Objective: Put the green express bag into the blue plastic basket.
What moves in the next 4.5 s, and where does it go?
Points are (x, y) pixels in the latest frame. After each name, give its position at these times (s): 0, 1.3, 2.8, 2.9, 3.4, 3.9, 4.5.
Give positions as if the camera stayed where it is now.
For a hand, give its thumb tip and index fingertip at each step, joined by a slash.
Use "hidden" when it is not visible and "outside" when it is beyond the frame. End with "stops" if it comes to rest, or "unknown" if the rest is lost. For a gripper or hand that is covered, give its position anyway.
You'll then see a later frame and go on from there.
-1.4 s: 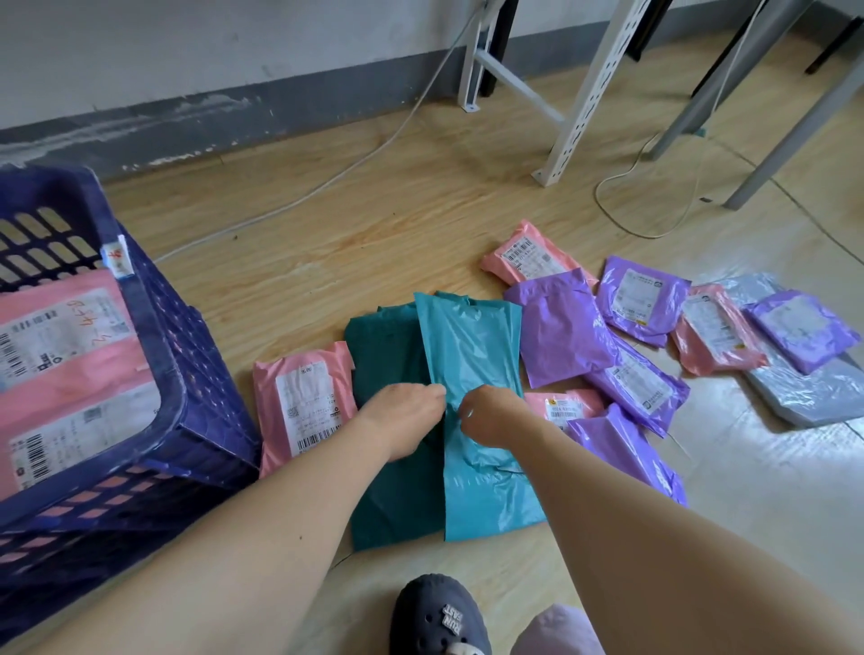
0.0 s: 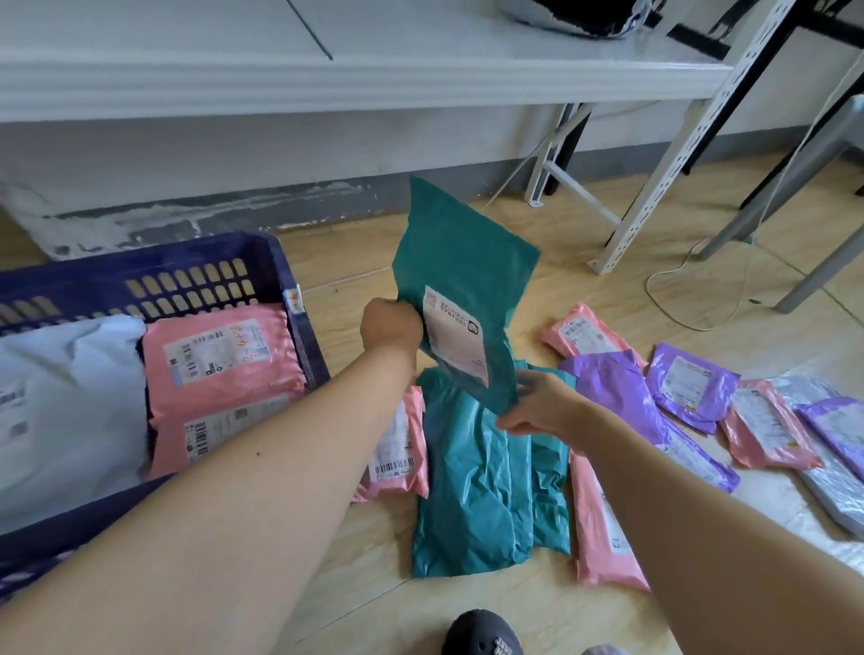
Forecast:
green express bag: (459, 297) (238, 207) (244, 388) (243, 389) (242, 391) (231, 385) (230, 371)
left hand: (400, 311)/(405, 315) (158, 210)/(153, 229) (227, 448)/(224, 377) (221, 440)/(213, 382) (220, 461)/(196, 382) (206, 468)/(202, 385) (308, 313)/(317, 300)
right hand: (502, 420)/(492, 387) (321, 259)/(296, 132) (270, 422)/(235, 365) (269, 426)/(237, 363) (282, 411)/(255, 370) (256, 410)/(238, 381) (384, 320)/(362, 310)

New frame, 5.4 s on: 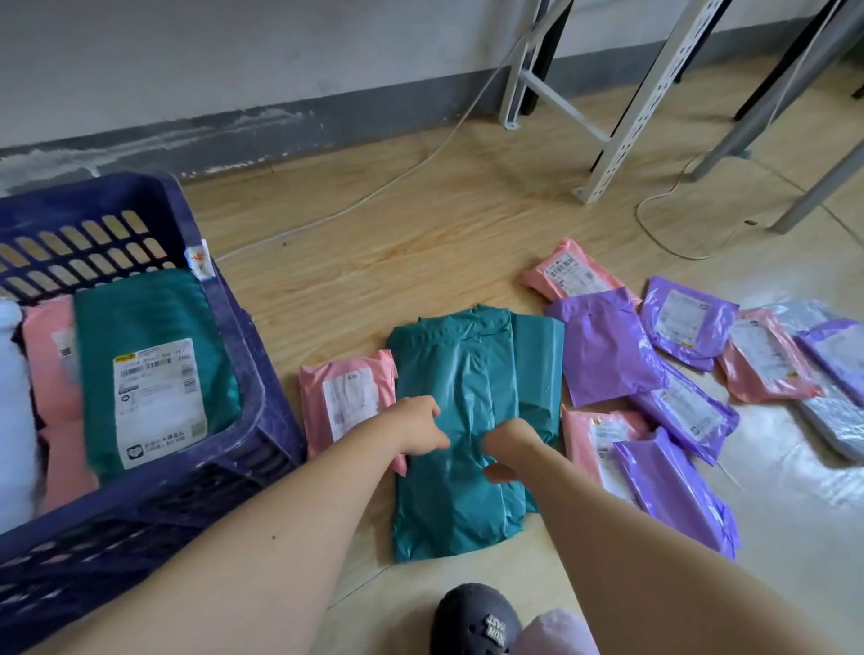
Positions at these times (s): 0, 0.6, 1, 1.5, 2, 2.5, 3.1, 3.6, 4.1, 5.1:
green express bag: (448, 439) (432, 423) (399, 419) (425, 373) (410, 327) (266, 239) (87, 337) (111, 368) (113, 377) (146, 393)
left hand: (444, 439)/(434, 406) (444, 366)/(410, 385) (367, 380)/(365, 378) (383, 370)/(387, 368) (363, 333)/(330, 237) (148, 300)/(110, 189) outside (61, 455)/(47, 411) (14, 438)/(24, 405) (52, 395)/outside
right hand: (485, 443)/(485, 441) (440, 420)/(448, 400) (456, 423)/(438, 412) (460, 419)/(466, 407) (476, 338)/(470, 330) (335, 265)/(303, 243) (82, 360)/(81, 280) (125, 417)/(128, 387) (99, 457)/(118, 381) (45, 394)/(43, 305)

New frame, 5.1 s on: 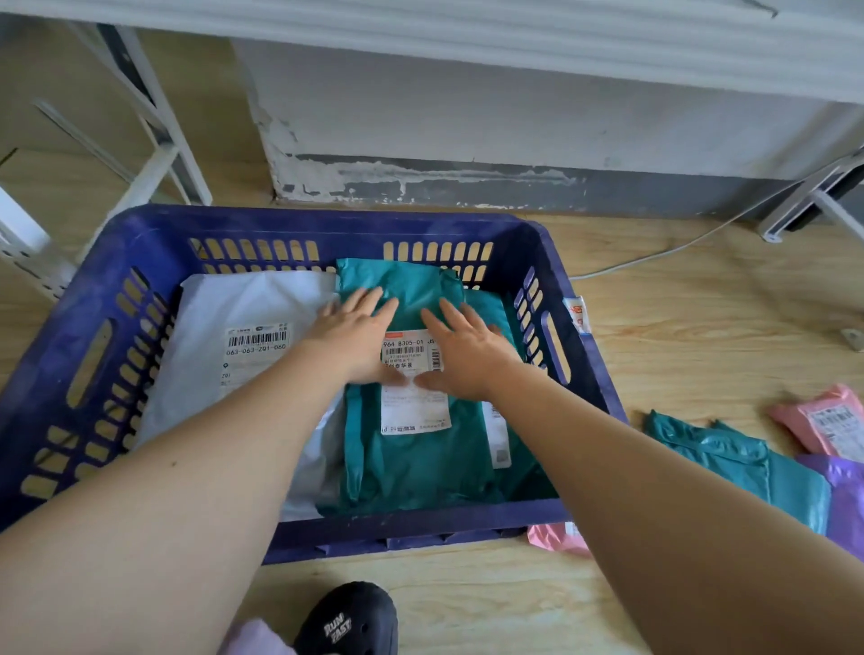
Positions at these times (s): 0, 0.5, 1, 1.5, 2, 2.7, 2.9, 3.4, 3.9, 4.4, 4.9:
green express bag: (715, 459) (715, 459) (715, 459) (715, 459) (715, 459) (740, 553) (732, 548) (726, 546) (764, 540) (737, 537) (823, 532)
left hand: (414, 378)/(392, 288) (410, 411)/(389, 325) (396, 470)/(406, 357) (633, 344)/(652, 321) (853, 501)/(851, 477) (718, 548)/(720, 505) (706, 548)/(707, 509) (694, 545)/(690, 504) (762, 499)/(697, 479) (719, 490)/(705, 472) (795, 463)/(772, 438)
right hand: (412, 376)/(423, 303) (402, 442)/(409, 348) (435, 471)/(427, 369) (721, 456)/(696, 377) outside (777, 606)/(765, 587) (762, 596)/(762, 591) (753, 592)/(780, 599) (768, 553)/(799, 554) (783, 558)/(772, 537) outside

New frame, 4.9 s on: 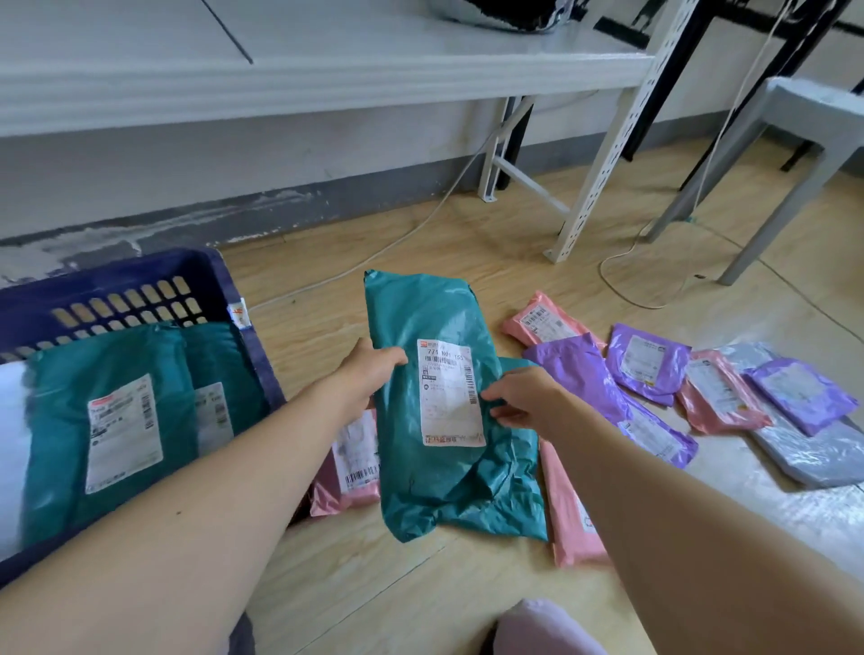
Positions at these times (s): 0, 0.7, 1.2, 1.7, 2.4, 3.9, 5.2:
green express bag: (432, 398) (234, 318) (132, 372) outside outside outside outside
left hand: (405, 360)/(401, 348) (136, 333)/(137, 284) (0, 384)/outside outside outside (140, 363)/(142, 317) (485, 440)/(466, 417)
right hand: (481, 399)/(490, 393) (263, 300)/(281, 245) (143, 371)/(151, 330) outside outside (177, 365)/(166, 324) (517, 467)/(518, 457)

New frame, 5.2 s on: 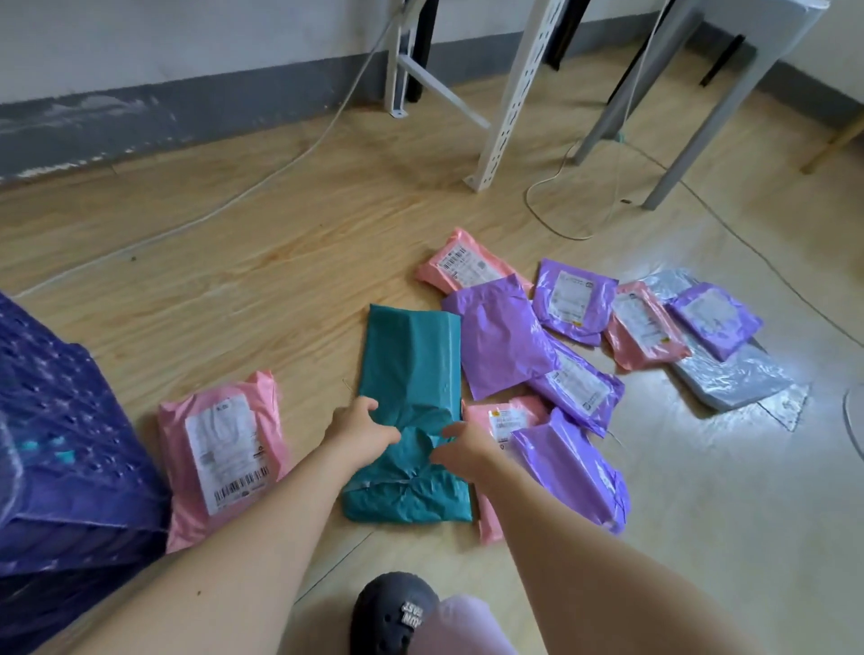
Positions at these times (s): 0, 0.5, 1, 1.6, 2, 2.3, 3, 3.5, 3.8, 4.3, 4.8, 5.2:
green express bag: (409, 409) (409, 409) (406, 415) (395, 415) (359, 407) (268, 392) outside outside outside outside outside outside
left hand: (394, 430)/(372, 400) (373, 466)/(338, 447) (381, 470)/(358, 459) (357, 417)/(352, 427) (285, 377)/(285, 394) (122, 328)/(109, 356) outside outside outside outside outside outside
right hand: (434, 454)/(438, 438) (413, 446)/(429, 428) (423, 441)/(438, 433) (436, 409)/(454, 418) (412, 355)/(428, 362) (353, 297)/(379, 316) outside unknown

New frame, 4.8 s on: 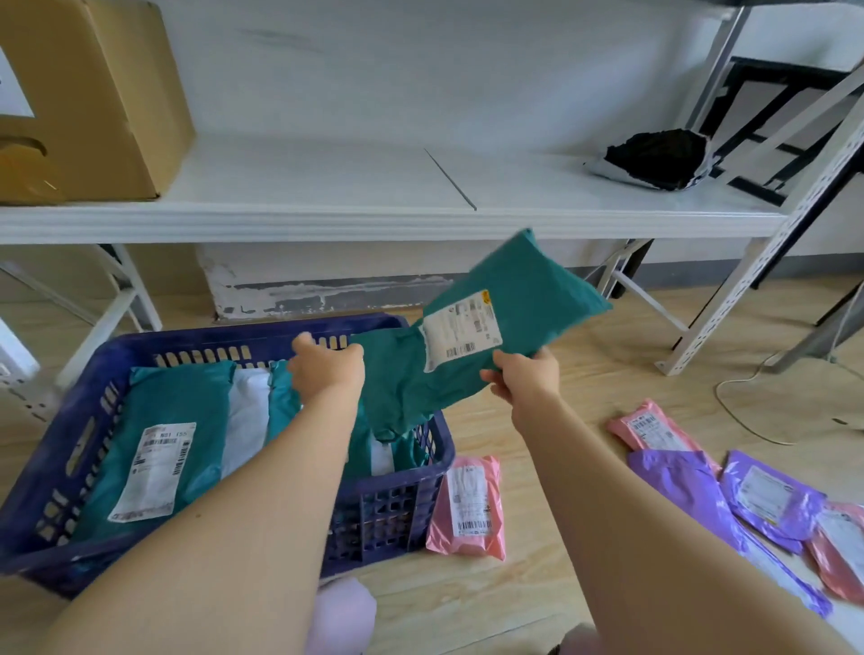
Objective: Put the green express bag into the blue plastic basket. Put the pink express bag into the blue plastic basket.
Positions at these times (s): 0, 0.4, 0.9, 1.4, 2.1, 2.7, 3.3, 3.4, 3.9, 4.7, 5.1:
green express bag: (459, 335) (413, 312) (295, 391) (273, 432) (278, 438) (276, 430) stops
pink express bag: (467, 505) (467, 505) (467, 505) (467, 505) (467, 505) (467, 505) (467, 505) (467, 505) (467, 505) (474, 500) (516, 497)
left hand: (349, 349)/(301, 337) (357, 380)/(305, 336) (272, 404)/(255, 404) (223, 489)/(201, 459) (243, 521)/(245, 429) (255, 480)/(245, 420) (361, 390)/(365, 368) (390, 380)/(397, 360) (509, 429)/(519, 418) (484, 491)/(494, 472) (493, 478)/(515, 433)
right hand: (499, 357)/(504, 343) (450, 330)/(447, 318) (334, 356)/(331, 339) (320, 418)/(324, 382) (273, 514)/(259, 427) (279, 491)/(280, 427) (429, 394)/(422, 377) (453, 395)/(447, 377) (529, 451)/(527, 438) (507, 526)/(503, 524) (556, 473)/(539, 476)

